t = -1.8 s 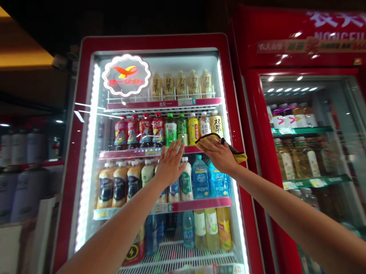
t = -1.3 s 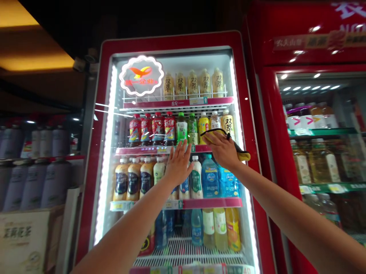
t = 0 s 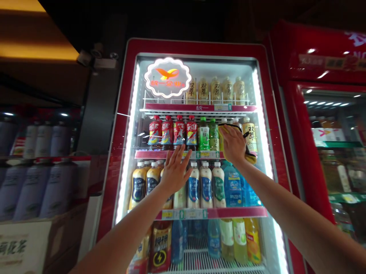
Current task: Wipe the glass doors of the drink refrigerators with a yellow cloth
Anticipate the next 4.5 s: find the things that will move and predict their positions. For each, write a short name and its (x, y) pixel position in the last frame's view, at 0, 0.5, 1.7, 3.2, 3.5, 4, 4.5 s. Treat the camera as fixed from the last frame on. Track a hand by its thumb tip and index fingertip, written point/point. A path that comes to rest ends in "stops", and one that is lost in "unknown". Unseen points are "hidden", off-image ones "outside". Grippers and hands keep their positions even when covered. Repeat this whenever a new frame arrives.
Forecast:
yellow cloth with black trim: (236, 142) (212, 154) (211, 155) (175, 150) (166, 164) (145, 164) (131, 162)
left hand: (190, 168)/(192, 151) (201, 167)/(204, 149) (217, 161)/(216, 146) (180, 156)/(182, 141) (170, 166)/(171, 151) (150, 167)/(153, 151) (139, 166)/(137, 150)
right hand: (225, 139)/(217, 130) (215, 144)/(210, 130) (236, 153)/(229, 144) (215, 164)/(209, 157) (209, 172)/(200, 162) (192, 185)/(182, 176) (183, 187)/(175, 176)

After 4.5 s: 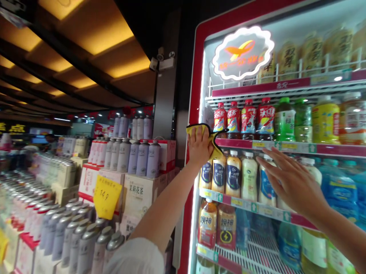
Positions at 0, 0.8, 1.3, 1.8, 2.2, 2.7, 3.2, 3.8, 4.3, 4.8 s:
yellow cloth with black trim: (204, 142) (201, 159) (202, 155) (224, 154) (226, 152) (249, 154) (276, 151) (318, 160) (358, 159) outside
left hand: (210, 145)/(208, 131) (208, 161)/(200, 148) (208, 158)/(201, 144) (232, 158)/(228, 142) (234, 157)/(230, 141) (255, 161)/(254, 142) (283, 159)/(284, 138) (325, 169)/(333, 147) (365, 168)/outside outside
right hand: (268, 172)/(255, 159) (269, 191)/(257, 173) (286, 197)/(279, 177) (295, 199)/(288, 180) (316, 201)/(306, 184) (332, 206)/(318, 187) outside/(354, 189) outside outside outside

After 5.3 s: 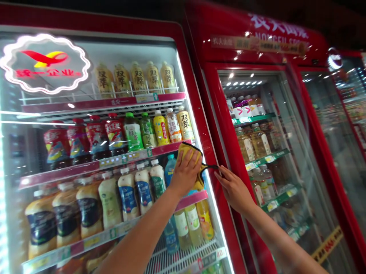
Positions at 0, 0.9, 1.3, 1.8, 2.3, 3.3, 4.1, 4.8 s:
yellow cloth with black trim: (190, 164) (206, 156) (209, 176) (196, 168) (181, 186) (147, 222) (107, 225) (98, 257)
left hand: (196, 172)/(203, 161) (212, 163)/(219, 152) (214, 186)/(221, 175) (204, 176)/(209, 164) (189, 192)/(195, 178) (153, 224)/(159, 206) (117, 230)/(119, 209) (102, 256)/(109, 232)
right hand: (225, 182)/(213, 174) (240, 198)/(226, 187) (244, 196)/(228, 184) (236, 183)/(220, 172) (230, 184)/(216, 173) (203, 199)/(189, 186) (180, 218)/(161, 212) (150, 231)/(134, 222)

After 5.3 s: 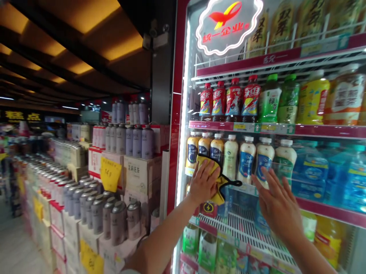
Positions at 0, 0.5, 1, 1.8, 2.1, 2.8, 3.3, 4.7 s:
yellow cloth with black trim: (211, 178) (193, 165) (185, 162) (185, 187) (186, 184) (189, 176) (200, 191) (241, 184)
left hand: (212, 180)/(218, 167) (197, 171)/(197, 156) (188, 169)/(185, 152) (188, 187)/(181, 172) (186, 184)/(179, 172) (192, 176)/(190, 160) (204, 192)/(206, 177) (251, 188)/(246, 175)
right hand: (261, 192)/(250, 176) (257, 191)/(249, 175) (248, 189)/(240, 175) (247, 204)/(241, 186) (247, 210)/(243, 193) (250, 218)/(244, 200) (269, 225)/(264, 206) (312, 241)/(295, 217)

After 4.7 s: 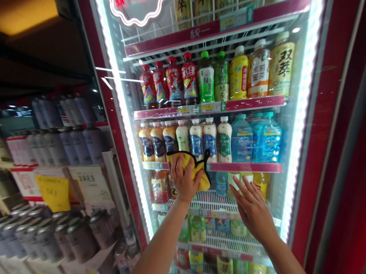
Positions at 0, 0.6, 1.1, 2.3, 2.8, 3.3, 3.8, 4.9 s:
yellow cloth with black trim: (188, 170) (203, 184) (220, 184) (267, 170) (293, 181) (299, 185) (289, 198) (265, 215)
left hand: (197, 170)/(192, 160) (206, 185)/(214, 177) (223, 183)/(232, 173) (267, 175)/(280, 161) (297, 189)/(313, 181) (304, 192)/(319, 179) (294, 207)/(308, 196) (263, 219)/(272, 202)
right hand: (240, 199)/(228, 185) (246, 200)/(233, 183) (287, 201)/(270, 185) (327, 204)/(306, 188) (362, 202)/(340, 183) outside/(354, 186) (363, 215)/(333, 192) (324, 225)/(314, 202)

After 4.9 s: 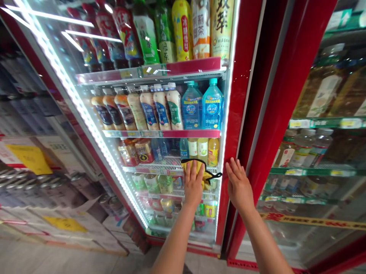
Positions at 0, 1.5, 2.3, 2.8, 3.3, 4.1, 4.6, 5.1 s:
yellow cloth with black trim: (197, 173) (160, 167) (136, 162) (125, 163) (124, 169) (105, 168) (109, 180) (114, 188)
left hand: (197, 176)/(203, 163) (161, 175)/(166, 162) (139, 170)/(141, 157) (131, 170)/(127, 155) (128, 175)/(129, 159) (111, 176)/(104, 159) (112, 182)/(102, 167) (116, 191)/(110, 176)
right hand: (232, 177)/(226, 161) (193, 176)/(189, 161) (168, 181)/(159, 167) (161, 176)/(148, 163) (162, 178)/(151, 165) (145, 179)/(132, 167) (136, 183)/(120, 172) (136, 186)/(121, 175)

